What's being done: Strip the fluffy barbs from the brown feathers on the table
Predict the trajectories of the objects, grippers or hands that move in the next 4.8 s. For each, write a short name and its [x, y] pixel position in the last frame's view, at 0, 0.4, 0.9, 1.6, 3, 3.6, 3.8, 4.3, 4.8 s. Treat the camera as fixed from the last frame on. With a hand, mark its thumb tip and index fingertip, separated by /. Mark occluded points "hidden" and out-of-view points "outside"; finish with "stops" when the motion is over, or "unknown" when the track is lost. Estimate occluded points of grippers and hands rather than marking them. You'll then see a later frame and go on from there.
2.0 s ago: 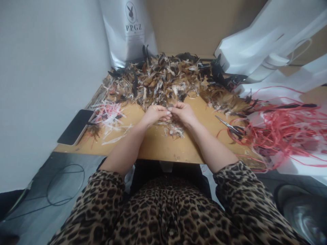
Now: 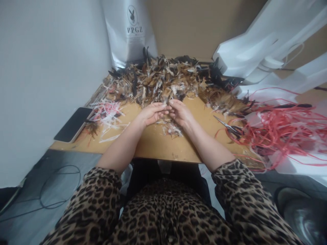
left hand: [167, 107]/[166, 106] [166, 108]/[167, 107] [165, 106]/[164, 106] [167, 108]/[168, 108] [165, 106]/[165, 106] [167, 105]/[166, 106] [162, 99]/[162, 100] [168, 104]/[166, 105] [168, 106]/[168, 106]
right hand: [168, 102]/[171, 103] [169, 102]/[170, 104] [171, 103]/[170, 104] [169, 104]/[171, 106] [181, 106]/[177, 106] [176, 105]/[175, 103] [175, 100]/[177, 97] [169, 101]/[172, 105] [169, 103]/[172, 106]

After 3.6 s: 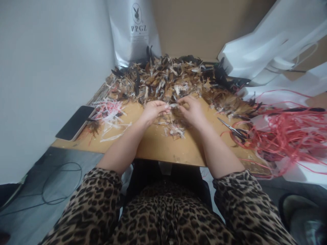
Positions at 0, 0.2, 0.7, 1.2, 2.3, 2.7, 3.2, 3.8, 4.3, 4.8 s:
bunch of brown feathers: [171, 105] [165, 98] [171, 102] [171, 104] [162, 97] [163, 98] [167, 100] [171, 105] [165, 100] [167, 100]
left hand: [169, 106]/[168, 107] [164, 99]/[164, 100] [170, 105]/[169, 106] [171, 106]/[171, 107] [163, 100]/[162, 101] [164, 102]/[163, 103] [168, 104]/[166, 105] [171, 106]/[168, 108] [165, 101]/[164, 103] [167, 102]/[165, 104]
right hand: [179, 106]/[178, 103] [178, 101]/[181, 98] [172, 102]/[175, 105] [172, 104]/[175, 107] [169, 114]/[172, 116] [173, 110]/[174, 112] [172, 108]/[174, 110] [168, 111]/[171, 114] [173, 108]/[173, 107] [166, 108]/[169, 110]

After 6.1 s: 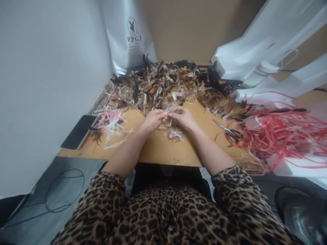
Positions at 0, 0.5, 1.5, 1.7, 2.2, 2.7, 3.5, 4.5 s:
right hand: [167, 113]/[171, 113] [169, 111]/[174, 113] [171, 109]/[172, 110] [172, 110]/[172, 108] [171, 111]/[172, 109] [173, 107]/[173, 108] [170, 110]/[174, 113] [168, 112]/[172, 115]

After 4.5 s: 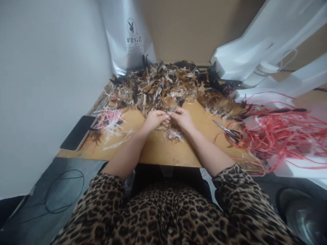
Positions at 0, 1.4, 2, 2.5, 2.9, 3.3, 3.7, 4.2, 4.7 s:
bunch of brown feathers: [170, 111] [166, 109] [165, 112] [161, 104] [155, 101] [154, 100] [157, 103] [163, 109] [164, 107]
left hand: [170, 116]/[169, 118] [167, 113]/[166, 114] [168, 117]/[168, 118] [163, 108]/[161, 111] [157, 105]/[156, 107] [157, 105]/[156, 107] [159, 108]/[159, 108] [163, 114]/[164, 114] [165, 113]/[164, 114]
right hand: [167, 112]/[171, 116] [166, 115]/[166, 115] [164, 113]/[170, 117] [173, 108]/[173, 107] [178, 106]/[177, 107] [180, 107]/[179, 107] [178, 109]/[177, 110] [170, 112]/[167, 113] [168, 108]/[169, 112]

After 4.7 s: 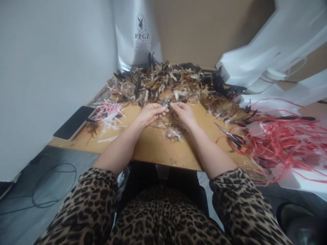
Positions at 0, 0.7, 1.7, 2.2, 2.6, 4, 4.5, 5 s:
bunch of brown feathers: [166, 103] [166, 104] [165, 101] [161, 98] [157, 97] [165, 102] [162, 100] [160, 98]
left hand: [166, 109]/[165, 110] [166, 109]/[167, 110] [167, 107]/[165, 110] [163, 103]/[161, 106] [159, 102]/[158, 103] [165, 107]/[164, 108] [163, 104]/[162, 107] [162, 103]/[160, 106]
right hand: [170, 103]/[171, 108] [168, 105]/[170, 108] [176, 100]/[175, 102] [180, 94]/[184, 90] [173, 106]/[173, 108] [170, 108]/[172, 111] [165, 110]/[166, 108] [167, 109]/[168, 111]

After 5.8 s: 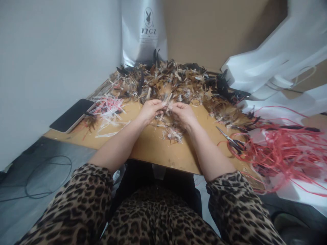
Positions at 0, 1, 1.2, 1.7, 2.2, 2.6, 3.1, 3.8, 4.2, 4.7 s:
bunch of brown feathers: [167, 99] [170, 102] [167, 99] [161, 94] [160, 94] [161, 94] [160, 94] [161, 95] [165, 98] [164, 98]
right hand: [168, 105]/[171, 109] [169, 103]/[171, 106] [169, 104]/[169, 107] [161, 115]/[163, 117] [165, 113]/[166, 116] [165, 114]/[164, 116] [162, 119]/[163, 120] [171, 106]/[174, 108] [168, 108]/[172, 111] [165, 112]/[166, 113]

